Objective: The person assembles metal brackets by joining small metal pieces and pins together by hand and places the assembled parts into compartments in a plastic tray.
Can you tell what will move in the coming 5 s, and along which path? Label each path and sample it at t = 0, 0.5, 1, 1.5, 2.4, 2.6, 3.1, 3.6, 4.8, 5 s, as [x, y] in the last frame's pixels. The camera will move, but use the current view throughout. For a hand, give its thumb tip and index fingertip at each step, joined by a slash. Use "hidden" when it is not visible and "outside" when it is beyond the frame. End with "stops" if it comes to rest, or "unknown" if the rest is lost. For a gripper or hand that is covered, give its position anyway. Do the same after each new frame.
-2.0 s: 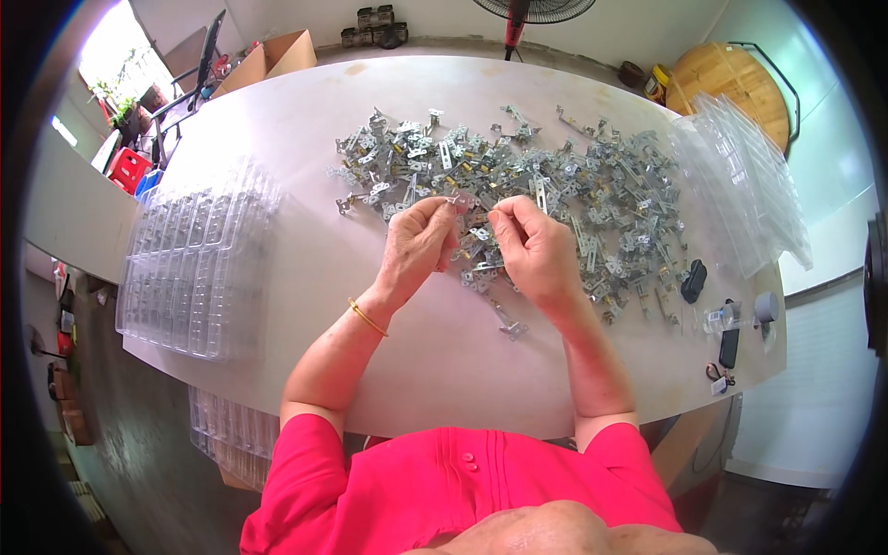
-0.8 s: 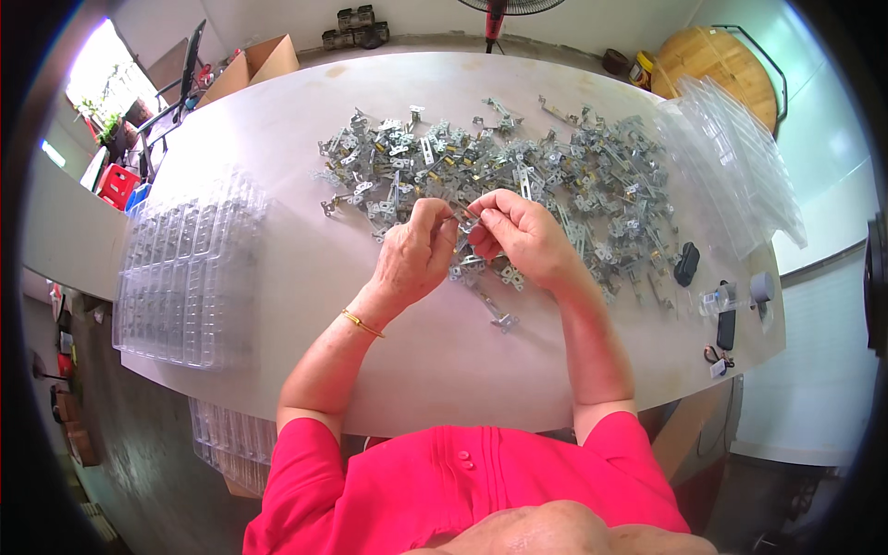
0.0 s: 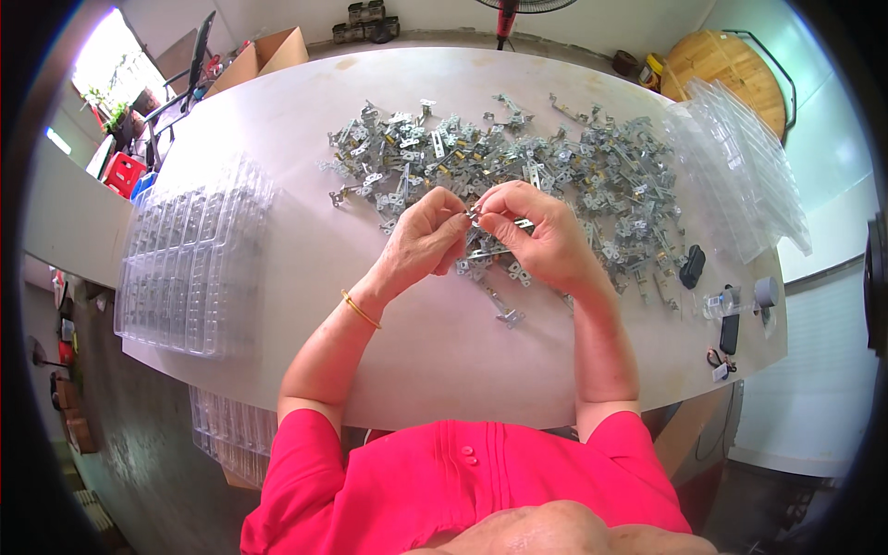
slotted metal bracket: [472, 215] [472, 189] [448, 190] [456, 206] [462, 212] [469, 216] [444, 204] [447, 201] [473, 212] [477, 213]
thin metal pin tool: [477, 212] [513, 178] [478, 192] [464, 205] [463, 205] [465, 203] [471, 197] [471, 200] [484, 190] [490, 183]
left hand: [467, 214]/[463, 218] [447, 203]/[466, 168] [432, 187]/[452, 208] [446, 197]/[447, 224] [457, 214]/[452, 220] [468, 222]/[461, 224] [430, 190]/[441, 218] [439, 197]/[443, 223] [463, 224]/[461, 208] [462, 226]/[472, 228]
right hand: [485, 217]/[486, 214] [525, 169]/[515, 174] [487, 197]/[489, 200] [475, 210]/[481, 208] [474, 211]/[478, 203] [481, 207]/[482, 201] [484, 202]/[487, 204] [485, 203]/[487, 204] [494, 194]/[489, 198] [500, 190]/[497, 194]

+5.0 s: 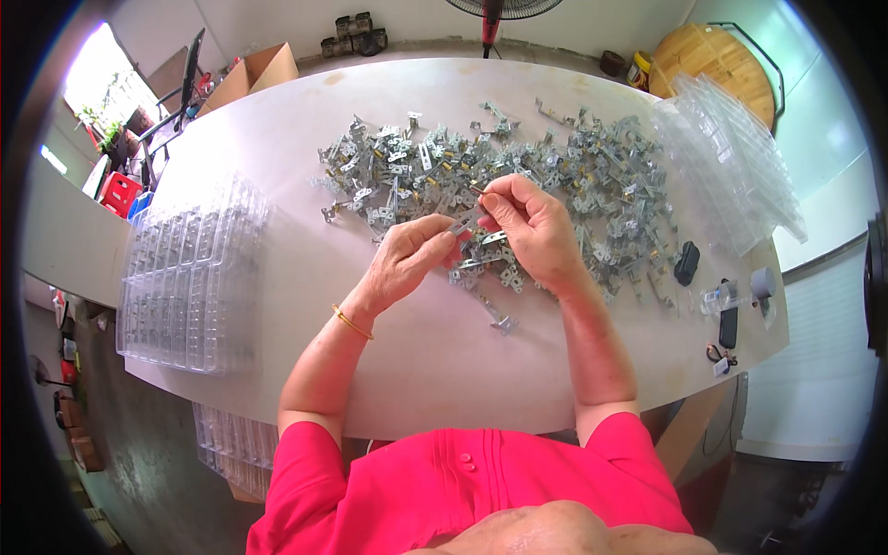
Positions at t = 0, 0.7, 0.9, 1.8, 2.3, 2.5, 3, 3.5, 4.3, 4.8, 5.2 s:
slotted metal bracket: [465, 222] [452, 213] [458, 209] [467, 228] [321, 271] [213, 330] [172, 312] [190, 300] [183, 305] hidden hidden
thin metal pin tool: [476, 191] [459, 216] [468, 208] [476, 198] [394, 315] [369, 365] [367, 385] [366, 387] [362, 389] stops
left hand: [450, 235]/[462, 237] [451, 225]/[441, 203] [452, 230]/[445, 205] [463, 254]/[454, 234] [317, 300]/[307, 289] [218, 311]/[212, 302] [173, 309]/[169, 310] [191, 308]/[188, 310] [184, 302]/[179, 301] [310, 206]/[309, 210] [336, 206]/[327, 205]
right hand: [486, 198]/[484, 202] [470, 218]/[476, 219] [474, 212]/[480, 213] [482, 206]/[479, 206] [403, 312]/[394, 305] [383, 364]/[373, 360] [379, 383]/[374, 378] [378, 383]/[374, 381] [376, 386]/[371, 383] [375, 392]/[372, 388] [373, 394]/[371, 390]

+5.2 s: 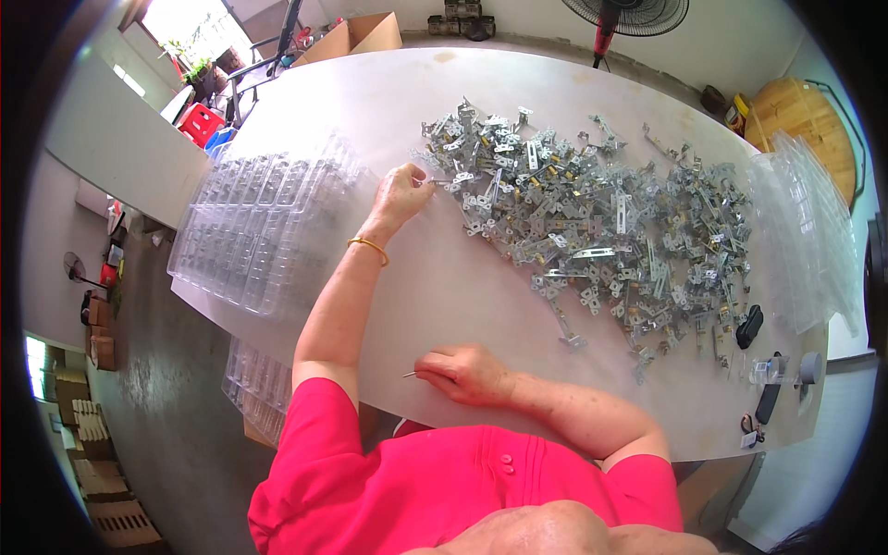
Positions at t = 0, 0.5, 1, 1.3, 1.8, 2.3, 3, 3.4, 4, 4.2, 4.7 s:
slotted metal bracket: hidden hidden hidden hidden hidden [448, 178] [453, 180] [451, 181] [452, 185] [450, 181] [455, 196]
left hand: [429, 183]/[419, 180] [423, 186]/[418, 185] [424, 193]/[417, 193] [459, 184]/[449, 168] [452, 175]/[452, 172] [438, 183]/[438, 179] [448, 188]/[453, 184] [445, 200]/[451, 195] [452, 198]/[457, 193] [441, 192]/[448, 187] [447, 197]/[443, 195]

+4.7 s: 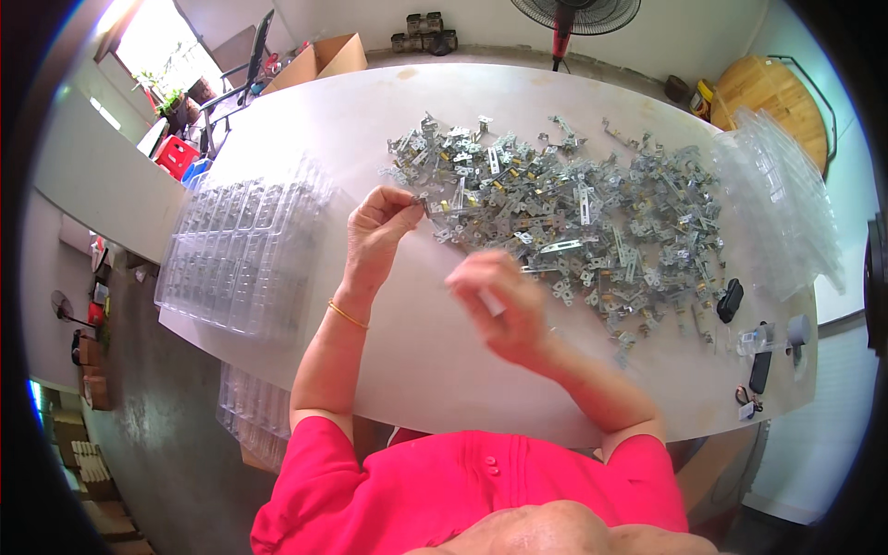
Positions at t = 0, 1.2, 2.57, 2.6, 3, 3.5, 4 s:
thin metal pin tool: hidden [539, 198] [518, 223] [520, 221] [549, 201] [523, 215] [524, 224]
slotted metal bracket: [423, 205] [529, 225] [511, 224] [512, 222] [518, 245] [500, 223] [512, 233]
left hand: [416, 206]/[412, 205] [531, 239]/[519, 219] [512, 228]/[505, 238] [512, 228]/[504, 237] [517, 231]/[513, 239] [484, 205]/[499, 229] [499, 220]/[508, 236]
right hand: [459, 293]/[458, 284] [547, 208]/[551, 207] [529, 230]/[531, 220] [529, 231]/[531, 221] [549, 211]/[551, 205] [534, 222]/[538, 220] [534, 224]/[538, 224]

